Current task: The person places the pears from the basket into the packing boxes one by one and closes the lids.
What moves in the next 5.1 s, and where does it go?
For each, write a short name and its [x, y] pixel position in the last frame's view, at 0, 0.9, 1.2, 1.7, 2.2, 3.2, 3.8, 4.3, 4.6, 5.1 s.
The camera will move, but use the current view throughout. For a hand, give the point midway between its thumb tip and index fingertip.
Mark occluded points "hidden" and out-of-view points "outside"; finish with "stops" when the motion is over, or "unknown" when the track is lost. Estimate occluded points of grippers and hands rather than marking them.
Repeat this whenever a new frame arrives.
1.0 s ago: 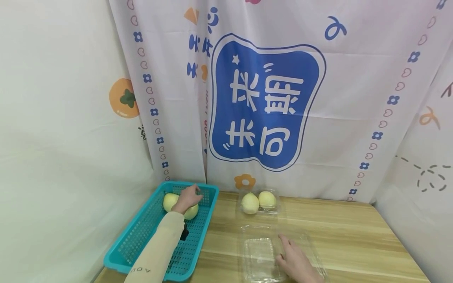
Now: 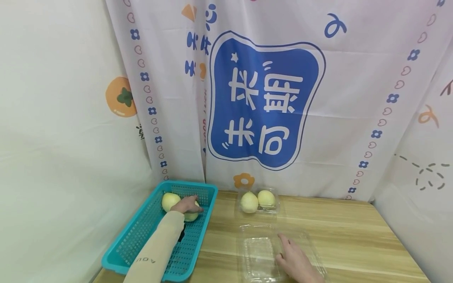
pale yellow pear: [191, 211] [190, 208] [192, 202] [202, 192] [215, 190] [240, 201] [251, 214] [255, 226] [259, 235] [259, 242]
left hand: [194, 205] [195, 200] [197, 193] [207, 184] [219, 181] [244, 190] [255, 204] [262, 218] [265, 227] [267, 236]

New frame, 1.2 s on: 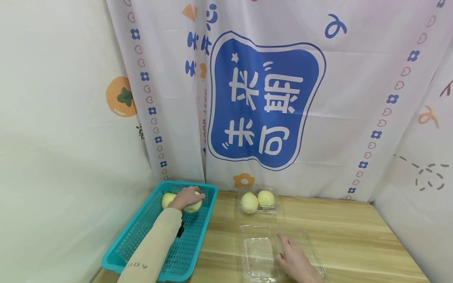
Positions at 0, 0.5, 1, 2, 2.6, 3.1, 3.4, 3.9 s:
pale yellow pear: [193, 202] [202, 192] [215, 190] [240, 201] [251, 214] [256, 226] [259, 235] [259, 242]
left hand: [197, 193] [207, 184] [219, 182] [244, 190] [255, 204] [262, 218] [266, 227] [267, 236]

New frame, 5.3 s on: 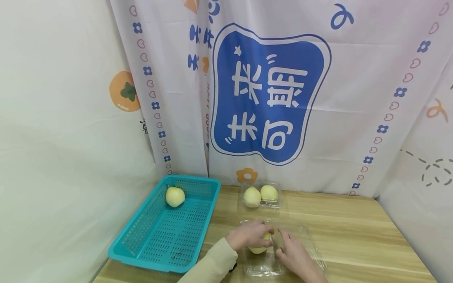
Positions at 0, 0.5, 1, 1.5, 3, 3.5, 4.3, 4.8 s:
left hand: [267, 239] [263, 228] [256, 218] [249, 204] [213, 189] [205, 189] [189, 194] [184, 193]

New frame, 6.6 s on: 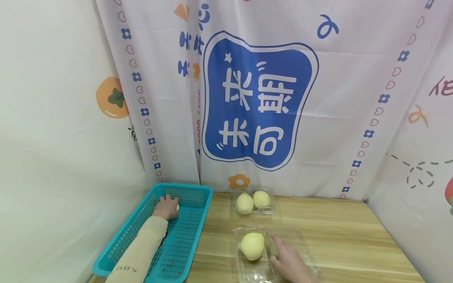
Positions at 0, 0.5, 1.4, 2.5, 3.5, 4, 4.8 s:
pale yellow pear: [175, 208] [175, 210] [180, 199] [197, 195] [214, 204] [223, 211] [240, 230]
left hand: [172, 204] [174, 205] [180, 197] [196, 193] [214, 200] [223, 208] [241, 226]

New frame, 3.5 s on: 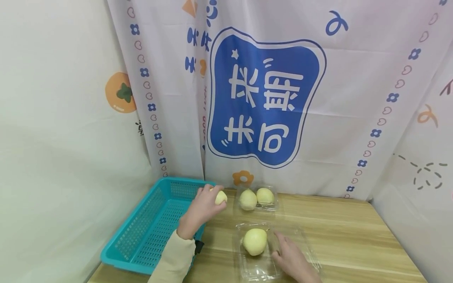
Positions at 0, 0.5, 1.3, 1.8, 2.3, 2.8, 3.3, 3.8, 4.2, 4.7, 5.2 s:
pale yellow pear: [218, 199] [227, 207] [244, 225] [253, 235] [260, 246] [263, 254] [263, 259] stops
left hand: [218, 195] [227, 204] [245, 222] [254, 232] [262, 243] [267, 255] [267, 260] [264, 257] [261, 259] [259, 260] [250, 245]

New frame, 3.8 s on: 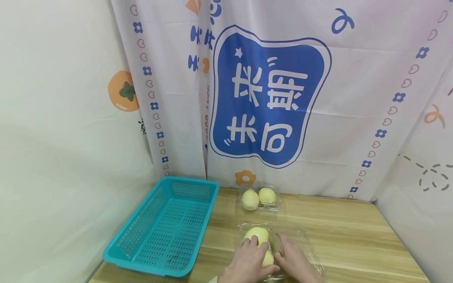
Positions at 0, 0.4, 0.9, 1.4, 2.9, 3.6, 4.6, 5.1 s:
left hand: [266, 258] [264, 260] [262, 261] [252, 245] [232, 228] [233, 230] [234, 228] [236, 228]
right hand: [270, 242] [270, 242] [270, 240] [270, 240] [270, 239] [272, 238] [300, 234] [309, 232]

